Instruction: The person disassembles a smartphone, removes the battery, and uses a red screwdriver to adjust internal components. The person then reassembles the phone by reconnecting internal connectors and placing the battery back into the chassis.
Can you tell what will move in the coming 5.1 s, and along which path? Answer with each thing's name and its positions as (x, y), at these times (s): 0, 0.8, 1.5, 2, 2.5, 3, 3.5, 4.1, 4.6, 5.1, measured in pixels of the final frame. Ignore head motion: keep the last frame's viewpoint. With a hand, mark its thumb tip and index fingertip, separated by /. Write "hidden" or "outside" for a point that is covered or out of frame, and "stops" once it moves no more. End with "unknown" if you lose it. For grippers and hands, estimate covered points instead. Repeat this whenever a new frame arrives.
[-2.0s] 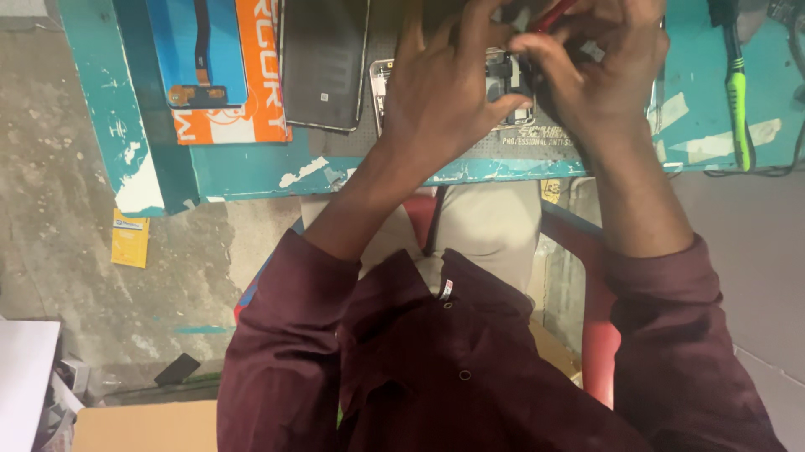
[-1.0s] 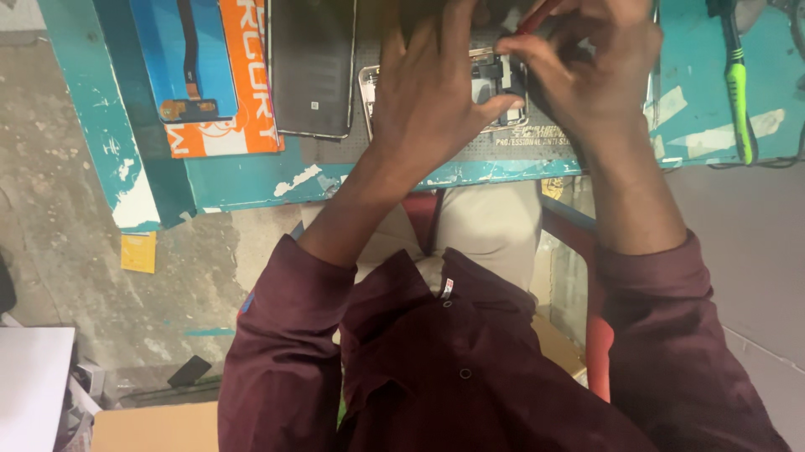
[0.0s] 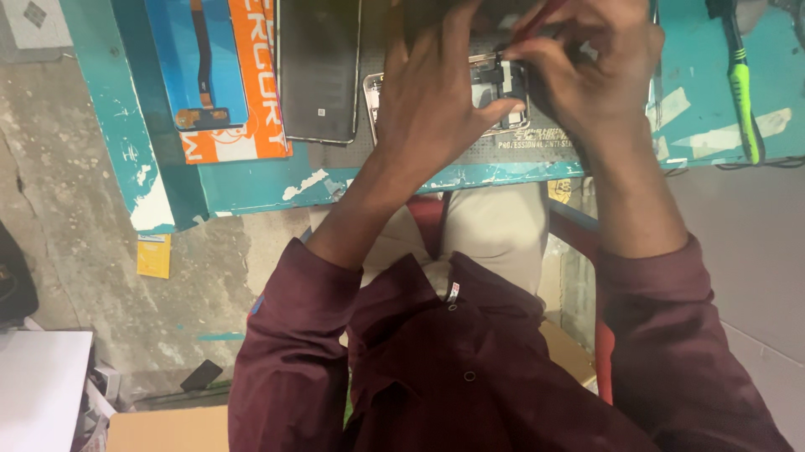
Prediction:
red precision screwdriver: (536, 21) (538, 22) (548, 36) outside outside outside (746, 9) (658, 172) (649, 196) (652, 188)
left hand: (512, 109)/outside (512, 109)/outside (511, 115)/(482, 14) (521, 15)/(520, 13) outside (534, 14)/outside (580, 20)/(570, 5) (507, 95)/(523, 90) (513, 122)/(542, 131) (518, 115)/(546, 119)
right hand: (499, 18)/outside (516, 13)/outside (537, 24)/outside outside outside outside (690, 17)/outside (614, 172)/(738, 149) (720, 207)/(605, 146) (778, 239)/(617, 160)

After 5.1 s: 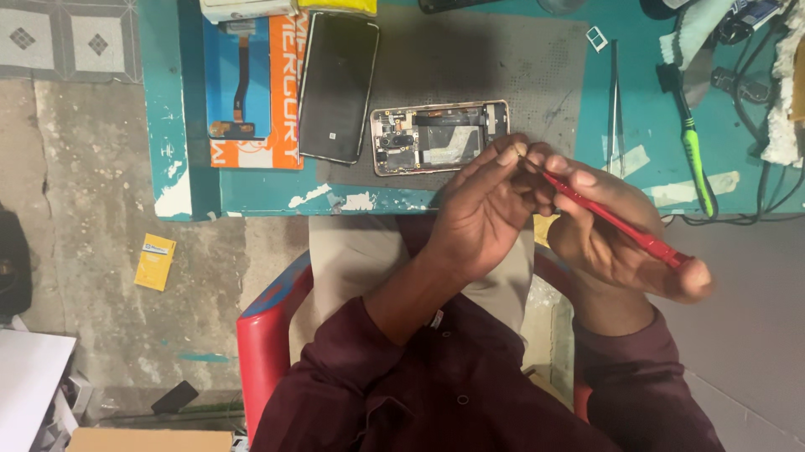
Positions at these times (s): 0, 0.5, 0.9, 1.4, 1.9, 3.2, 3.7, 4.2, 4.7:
red precision screwdriver: (610, 218) (649, 172) (645, 170) (626, 161) (625, 169) (607, 171) (591, 166) (594, 155) (589, 124)
left hand: (503, 154)/(525, 158) (516, 153)/(527, 152) (500, 139)/(497, 143) (503, 146)/(480, 134) (504, 153)/(478, 139) (506, 152)/(479, 145) (507, 148)/(481, 142) (509, 148)/(484, 141) (512, 137)/(492, 130)
right hand: (711, 263)/(581, 194) (599, 166)/(764, 193) (601, 156)/(768, 186) (586, 154)/(739, 169) (586, 167)/(733, 188) (564, 166)/(688, 190) (562, 160)/(654, 180) (552, 155)/(665, 160) (548, 121)/(660, 112)

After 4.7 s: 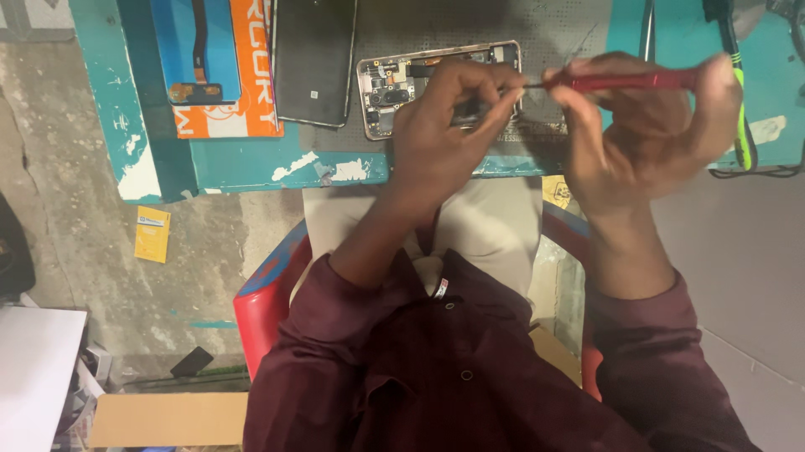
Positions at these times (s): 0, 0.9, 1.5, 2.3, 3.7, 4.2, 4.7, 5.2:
red precision screwdriver: (616, 80) (573, 46) (566, 49) (548, 58) (564, 36) (548, 42) (552, 43) (607, 51)
left hand: (517, 94)/(494, 87) (469, 90)/(493, 45) (475, 78)/(498, 59) outside outside (457, 95)/(465, 78) (468, 116)/(466, 102) (490, 93)/(487, 51)
right hand: (562, 74)/(719, 65) (529, 32)/outside (531, 48)/(618, 3) (506, 41)/outside (529, 39)/outside (526, 35)/outside (527, 31)/outside (548, 42)/outside

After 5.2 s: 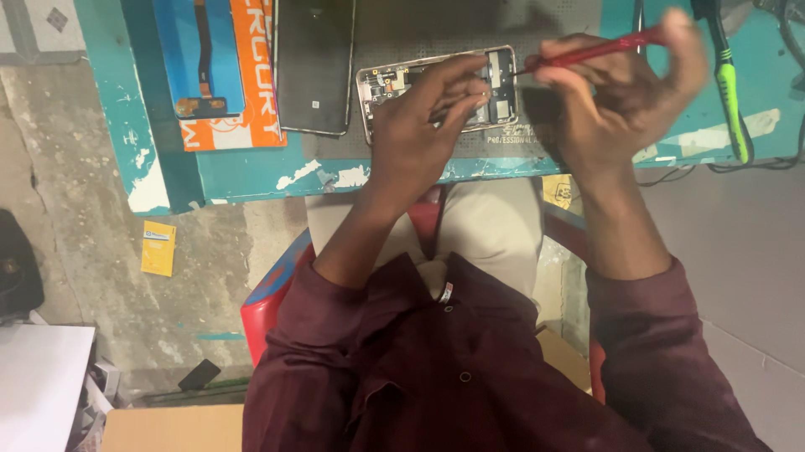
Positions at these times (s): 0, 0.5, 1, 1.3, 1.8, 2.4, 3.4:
red precision screwdriver: (591, 53) (570, 84) (565, 69) (547, 60) (536, 56) (527, 44) (518, 37)
left hand: (483, 97)/(477, 56) (488, 103)/(476, 51) (484, 93)/(486, 46) (454, 94)/(484, 30) (457, 93)/(473, 19) (453, 88)/(461, 13) (453, 74)/(456, 22)
right hand: (535, 46)/outside (514, 79)/(651, 32) (534, 70)/(628, 37) (533, 64)/(594, 22) (521, 54)/(574, 10) (494, 41)/outside (507, 53)/outside

